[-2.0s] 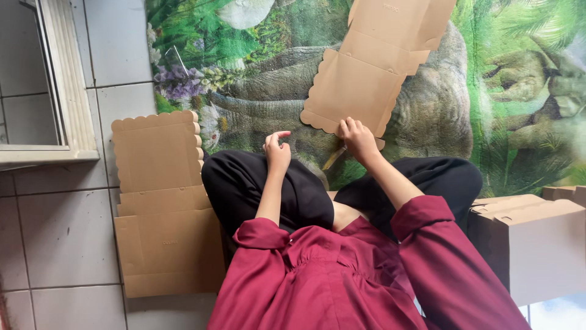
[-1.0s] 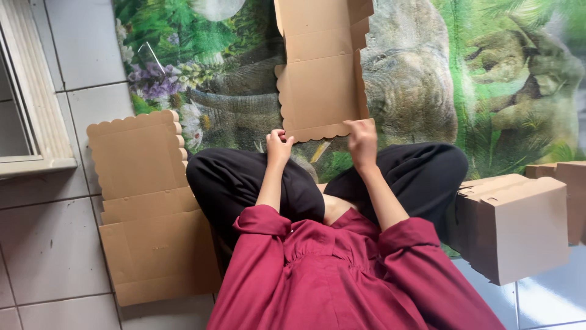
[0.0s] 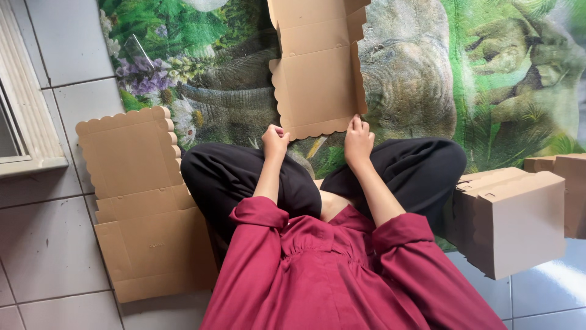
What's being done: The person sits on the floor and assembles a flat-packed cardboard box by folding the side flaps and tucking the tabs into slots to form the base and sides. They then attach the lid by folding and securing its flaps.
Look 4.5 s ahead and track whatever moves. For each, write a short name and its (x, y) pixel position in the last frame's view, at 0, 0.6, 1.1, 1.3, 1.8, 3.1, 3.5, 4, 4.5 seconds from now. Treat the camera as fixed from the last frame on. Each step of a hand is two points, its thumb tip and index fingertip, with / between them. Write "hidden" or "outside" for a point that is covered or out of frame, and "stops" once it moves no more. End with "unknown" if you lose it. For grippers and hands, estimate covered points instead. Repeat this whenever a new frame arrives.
brown cardboard box blank with scalloped lid: (316, 41) (312, 43) (311, 44) (313, 41) (313, 38) (312, 33) (320, 32) (325, 36) (326, 32)
left hand: (287, 135)/(282, 133) (287, 136)/(284, 135) (303, 142)/(301, 135) (300, 145)/(299, 131) (303, 150)/(303, 131) (284, 109)/(278, 108) (292, 112)/(284, 86) (306, 116)/(297, 89) (300, 105)/(299, 89)
right hand: (354, 133)/(354, 119) (307, 145)/(295, 129) (320, 142)/(303, 121) (322, 140)/(304, 121) (319, 140)/(303, 121) (312, 155)/(286, 140) (312, 155)/(293, 145) (304, 152)/(301, 143) (316, 100)/(294, 85)

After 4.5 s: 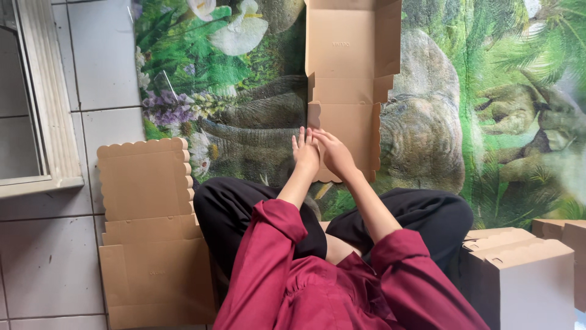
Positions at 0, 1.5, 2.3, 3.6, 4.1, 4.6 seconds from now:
brown cardboard box blank with scalloped lid: (344, 88) (345, 91) (343, 92) (338, 111) stops
left hand: (313, 150)/(314, 134) (315, 182)/(315, 165) (310, 191)/(314, 164) (302, 187)/(294, 182) (306, 191)/(309, 181) (310, 199)/(313, 179)
right hand: (330, 148)/(310, 134) (318, 175)/(311, 155) (362, 177)/(350, 156) (342, 195)/(336, 185) (343, 195)/(335, 188) (355, 206)/(356, 184)

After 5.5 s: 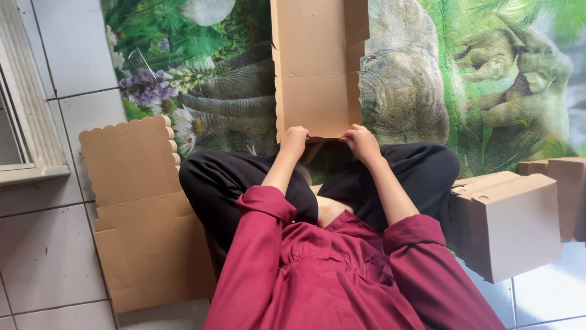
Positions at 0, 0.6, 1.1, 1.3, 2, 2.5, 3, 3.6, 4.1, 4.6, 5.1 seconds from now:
brown cardboard box blank with scalloped lid: (315, 60) (315, 59) (312, 59) (315, 59) (314, 57) (314, 56) (313, 61) (302, 62) (282, 99) (281, 75) (253, 79)
left hand: (307, 137)/(307, 139) (290, 129)/(288, 121) (315, 149)/(322, 137) (314, 150)/(320, 143) (309, 150)/(312, 135) (289, 152)/(290, 134) (266, 150)/(270, 133) (298, 136)/(288, 145) (215, 142)/(209, 142) (200, 120)/(203, 118) (261, 136)/(237, 116)
right hand: (342, 139)/(343, 140) (341, 131)/(350, 129) (337, 132)/(349, 114) (322, 148)/(318, 132) (336, 150)/(325, 134) (356, 148)/(353, 131) (334, 149)/(331, 136) (299, 154)/(294, 141) (406, 92)/(406, 102) (360, 135)/(364, 128) (329, 154)/(334, 162)

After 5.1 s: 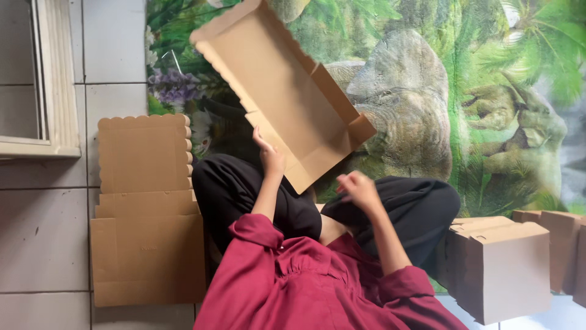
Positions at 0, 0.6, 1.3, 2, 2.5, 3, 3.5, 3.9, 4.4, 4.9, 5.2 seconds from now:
brown cardboard box blank with scalloped lid: (279, 96) (332, 87) (332, 85) (329, 85) (331, 85) (331, 86) (332, 83) (333, 80) (330, 81) (326, 87) (318, 88)
left hand: (277, 150)/(258, 128) (279, 155)/(266, 143) (288, 140)/(285, 138) (276, 144)/(275, 141) (291, 161)/(283, 142) (295, 163)/(288, 144) (275, 149)/(271, 130) (305, 180)/(309, 147) (304, 150)/(310, 150) (300, 161)/(305, 164) (326, 178)/(326, 161)
right hand: (340, 176)/(343, 184) (378, 151)/(380, 141) (297, 176)/(299, 172) (312, 168)/(309, 164) (327, 169)/(325, 157) (349, 168)/(351, 161) (365, 176)/(365, 154) (360, 174)/(350, 150) (356, 153)/(356, 153) (384, 149)/(396, 155) (363, 159)/(364, 168)

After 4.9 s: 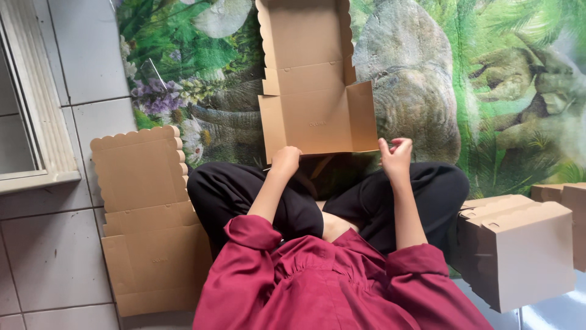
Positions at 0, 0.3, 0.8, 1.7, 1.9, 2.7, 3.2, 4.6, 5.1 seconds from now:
brown cardboard box blank with scalloped lid: (311, 78) (302, 81) (299, 83) (297, 86) (295, 85) (295, 81) (294, 84) (295, 81) (293, 78)
left hand: (295, 159)/(300, 161) (323, 174)/(321, 158) (337, 170)/(338, 164) (310, 149)/(311, 145) (248, 143)/(229, 136) (252, 145)/(252, 144) (262, 154)/(258, 154) (277, 136)/(256, 139) (278, 127)/(263, 136)
right hand: (381, 139)/(394, 143) (359, 152)/(362, 160) (352, 148)/(354, 145) (346, 152)/(355, 139) (315, 164)/(316, 151) (265, 171)/(267, 170) (279, 148)/(286, 153) (348, 150)/(353, 141) (339, 132)/(364, 116)

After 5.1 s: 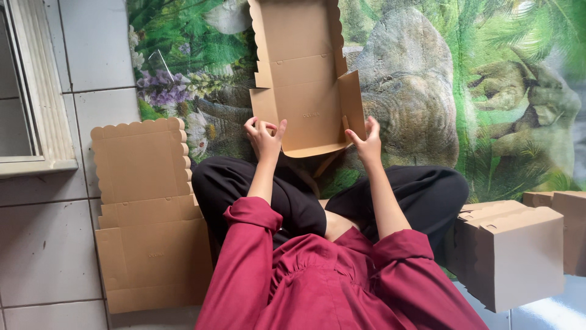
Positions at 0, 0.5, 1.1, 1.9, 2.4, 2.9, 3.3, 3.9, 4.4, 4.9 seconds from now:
brown cardboard box blank with scalloped lid: (304, 75) (299, 92) (301, 95) stops
left hand: (287, 123)/(271, 132) (288, 147)/(276, 150) (349, 161)/(341, 157) (343, 153)/(337, 152) (340, 151)/(334, 153) (337, 151)/(332, 152) (337, 152)/(332, 153) (337, 153)/(333, 154) (333, 152)/(331, 154) (333, 155)/(329, 157)
right hand: (346, 130)/(370, 116) (342, 155)/(343, 153) (346, 162)/(344, 157) (341, 163)/(341, 155) (352, 154)/(348, 152) (350, 154)/(347, 156) (348, 156)/(344, 157) (346, 156)/(343, 158) (348, 155)/(344, 157) (341, 157)/(341, 159)

